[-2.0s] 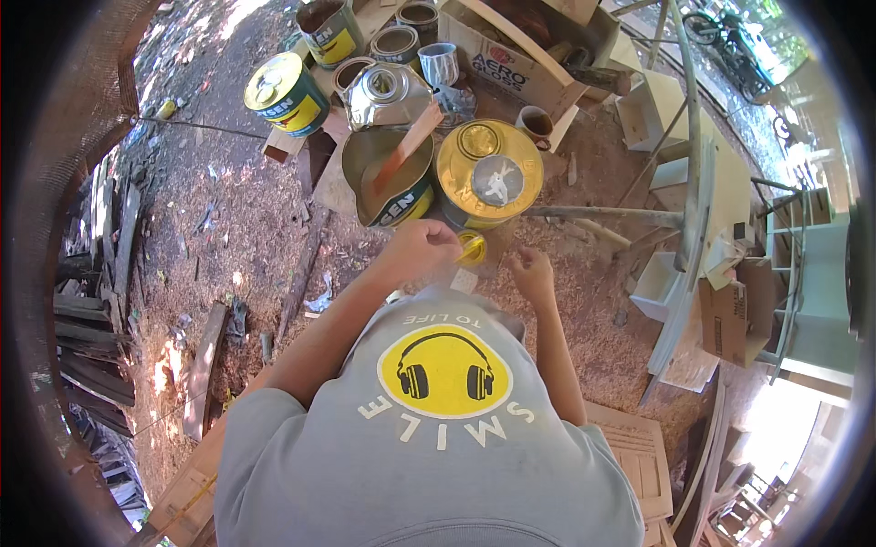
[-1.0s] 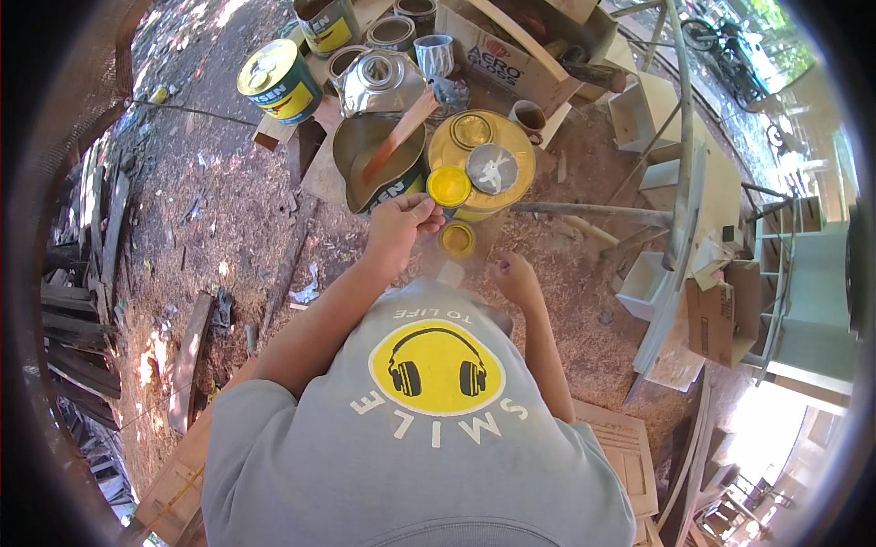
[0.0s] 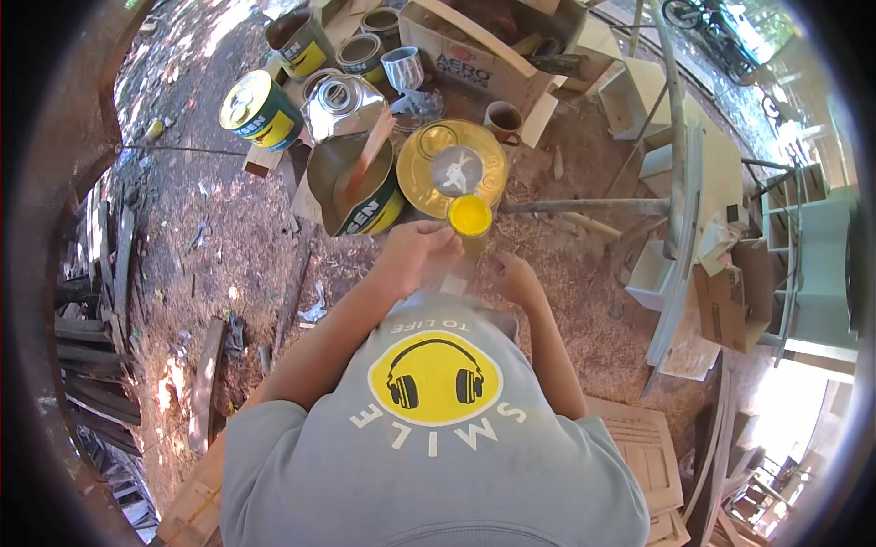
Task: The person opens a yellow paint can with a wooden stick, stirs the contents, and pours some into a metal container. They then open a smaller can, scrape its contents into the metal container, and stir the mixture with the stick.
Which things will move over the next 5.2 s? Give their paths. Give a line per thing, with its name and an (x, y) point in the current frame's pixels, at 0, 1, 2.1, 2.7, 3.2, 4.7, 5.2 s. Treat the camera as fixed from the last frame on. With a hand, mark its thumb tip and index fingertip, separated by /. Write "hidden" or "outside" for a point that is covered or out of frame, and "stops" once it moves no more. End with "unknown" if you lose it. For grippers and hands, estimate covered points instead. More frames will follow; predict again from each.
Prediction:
small yellow paint can: (440, 251) (440, 251) (276, 258) (252, 226) (259, 192) (251, 176) (252, 176)
flat wooden stirring stick: (371, 150) (371, 150) (364, 157) (351, 172) (438, 229) (477, 267) (446, 241)
left hand: (446, 229)/(453, 233) (423, 267)/(406, 235) (320, 270)/(288, 241) (298, 242)/(283, 205) (305, 211)/(292, 177) (303, 202)/(284, 162) (302, 200)/(285, 163)
right hand: (484, 270)/(488, 263) (483, 274)/(488, 266) (404, 126)/(420, 121) (361, 163)/(369, 154) (489, 274)/(493, 261) (521, 316)/(530, 296) (488, 301)/(494, 274)

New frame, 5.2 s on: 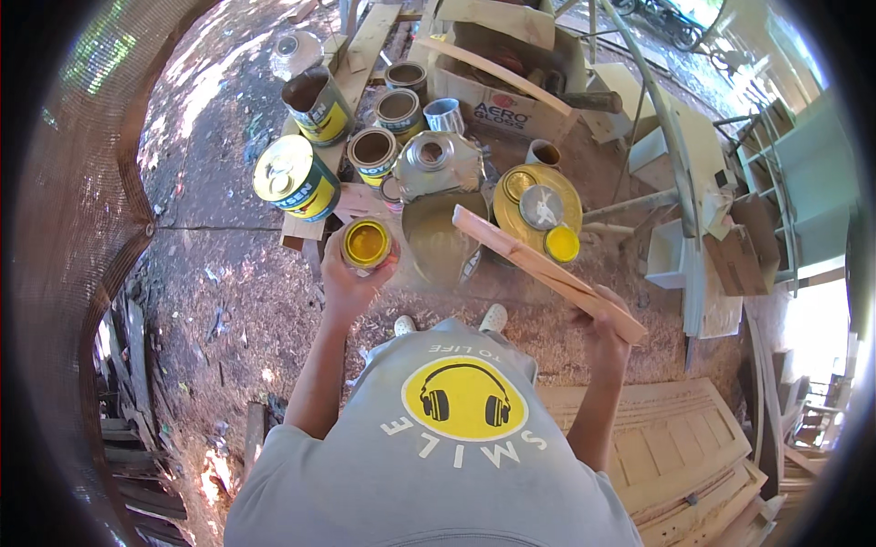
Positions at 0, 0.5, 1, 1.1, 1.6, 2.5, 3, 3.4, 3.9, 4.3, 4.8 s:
flat wooden stirring stick: (550, 272) (594, 291) (570, 291) (580, 295) (553, 277) (548, 266) (530, 251) (507, 242) (498, 226) (549, 235) (558, 254)
right hand: (599, 310)/(593, 289) (628, 330)/(623, 307) (616, 311)/(617, 295) (629, 315)/(629, 297) (588, 292)/(591, 285) (576, 288)/(586, 268) (526, 259)/(542, 239) (513, 248)/(531, 232) (495, 226)/(517, 207) (578, 243)/(595, 221) (605, 263)/(612, 246)

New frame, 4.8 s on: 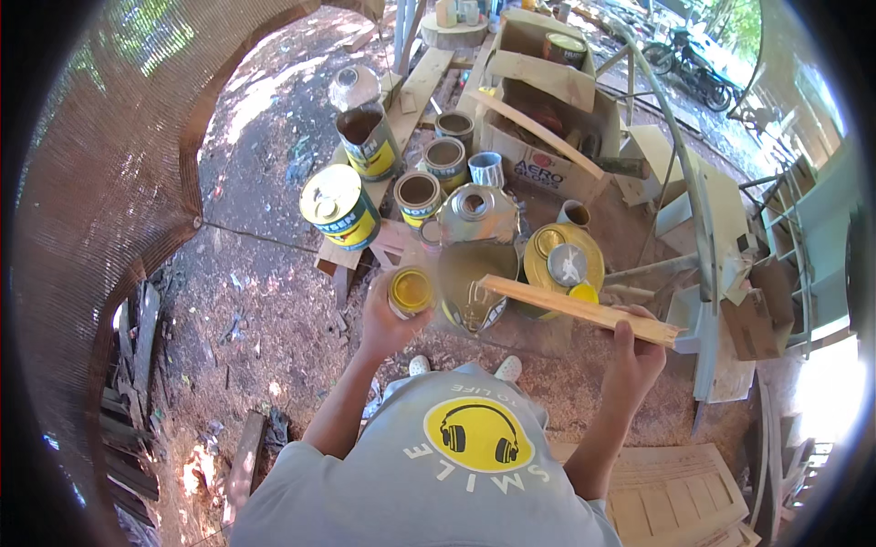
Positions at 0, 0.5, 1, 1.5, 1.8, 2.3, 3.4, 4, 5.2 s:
flat wooden stirring stick: (579, 309) (574, 306) (574, 310) (571, 307) (568, 302) (542, 299) (542, 294) (567, 298) (597, 302)
right hand: (621, 320)/(629, 306) (615, 319)/(618, 305) (612, 319)/(614, 307) (606, 315)/(612, 302) (601, 312)/(608, 298) (566, 305)/(582, 290) (567, 300)/(581, 286) (609, 319)/(622, 299) (666, 330)/(665, 311)

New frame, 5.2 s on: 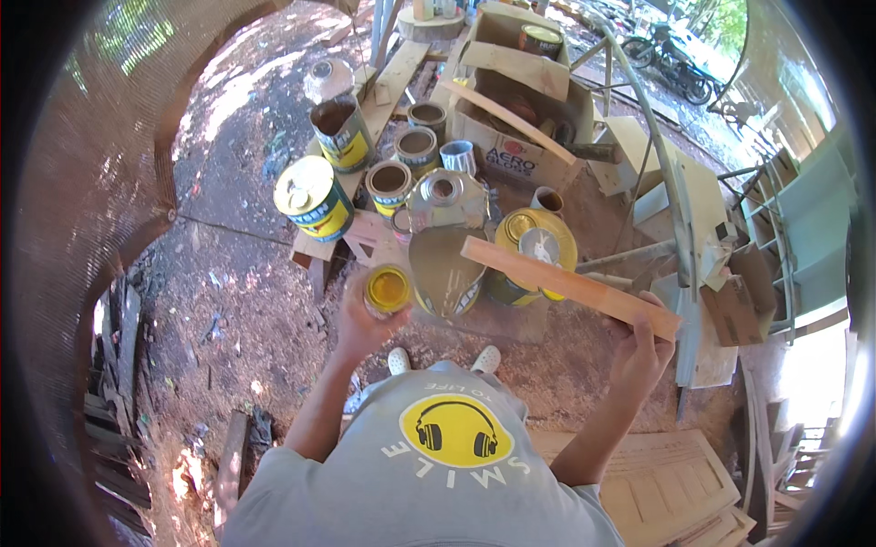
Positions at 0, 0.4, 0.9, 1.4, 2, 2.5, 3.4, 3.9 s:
small yellow paint can: (387, 289) (377, 273) (390, 273) (393, 274) (399, 280) (394, 276) (396, 255) (383, 248)
flat wooden stirring stick: (569, 284) (570, 291) (556, 288) (503, 300) (490, 315) (509, 289) (528, 267) (554, 265)
left hand: (404, 311)/(379, 270) (391, 292)/(368, 253) (398, 292)/(376, 249) (396, 291)/(380, 246) (402, 294)/(388, 250) (400, 290)/(380, 245) (406, 279)/(387, 238) (391, 272)/(370, 236)
right hand: (642, 311)/(640, 293) (640, 313)/(638, 299) (638, 317)/(636, 299) (560, 315)/(565, 289) (509, 322)/(514, 293) (563, 289)/(560, 266) (629, 284)/(618, 270) (624, 277)/(618, 264)

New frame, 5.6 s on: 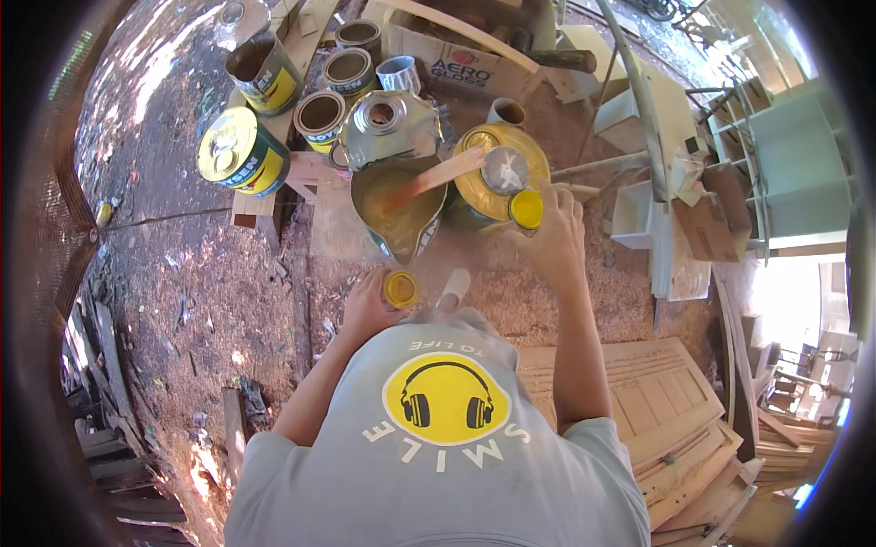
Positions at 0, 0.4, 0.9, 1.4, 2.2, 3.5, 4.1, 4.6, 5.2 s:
small yellow paint can: (400, 289) (417, 285) (331, 265) (330, 217) stops
flat wooden stirring stick: (433, 178) (433, 178) (409, 174) (424, 173) (407, 173) (407, 178) (422, 194) (414, 181) (408, 184)
left hand: (405, 308)/(386, 268) (423, 305)/(404, 263) (356, 271)/(327, 248) (353, 228)/(324, 203) (333, 244)/(312, 222) (316, 301)/(310, 301) (306, 309)/(300, 309) (303, 305)/(298, 307) (446, 323)/(450, 311)
right hand: (515, 225)/(544, 181) (466, 184)/(488, 157) (427, 159)/(439, 150) (425, 170)/(436, 173) (415, 173)/(418, 164) (415, 174)/(417, 164) (436, 184)/(440, 173) (438, 175)/(441, 163) (409, 180)/(413, 171)

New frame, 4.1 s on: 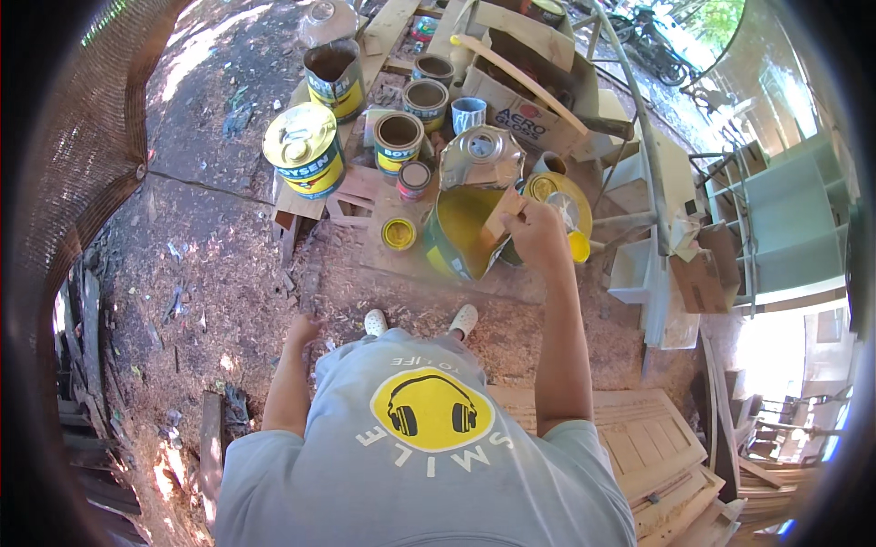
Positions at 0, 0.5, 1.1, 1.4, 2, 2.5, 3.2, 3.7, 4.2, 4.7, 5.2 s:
small round yellow lid: (579, 246) (579, 246) (579, 246) hidden hidden hidden hidden (552, 298) (303, 151) (303, 133) (324, 143)
flat wooden stirring stick: (498, 222) (494, 209) (496, 210) (502, 197) (491, 216) (484, 200) (491, 209) (492, 202) (503, 205) (508, 215) (486, 218)
left hand: (324, 322)/(316, 322) (319, 318)/(312, 319) (485, 345)/(488, 335) (575, 284)/(594, 257) (581, 267)/(590, 235) (581, 262)/(592, 238) (592, 275)/(590, 266) (520, 321)/(539, 308) (315, 178)/(305, 150) (315, 149)/(300, 129) (391, 254)/(370, 214)
right hand: (507, 216)/(509, 208) (511, 209)/(512, 199) (490, 208)/(492, 201) (495, 200)/(496, 191) (488, 206)/(489, 203) (493, 197)/(490, 187) (492, 201)/(488, 193) (505, 202)/(502, 194) (504, 209)/(502, 201) (507, 213)/(507, 204) (487, 203)/(483, 199)

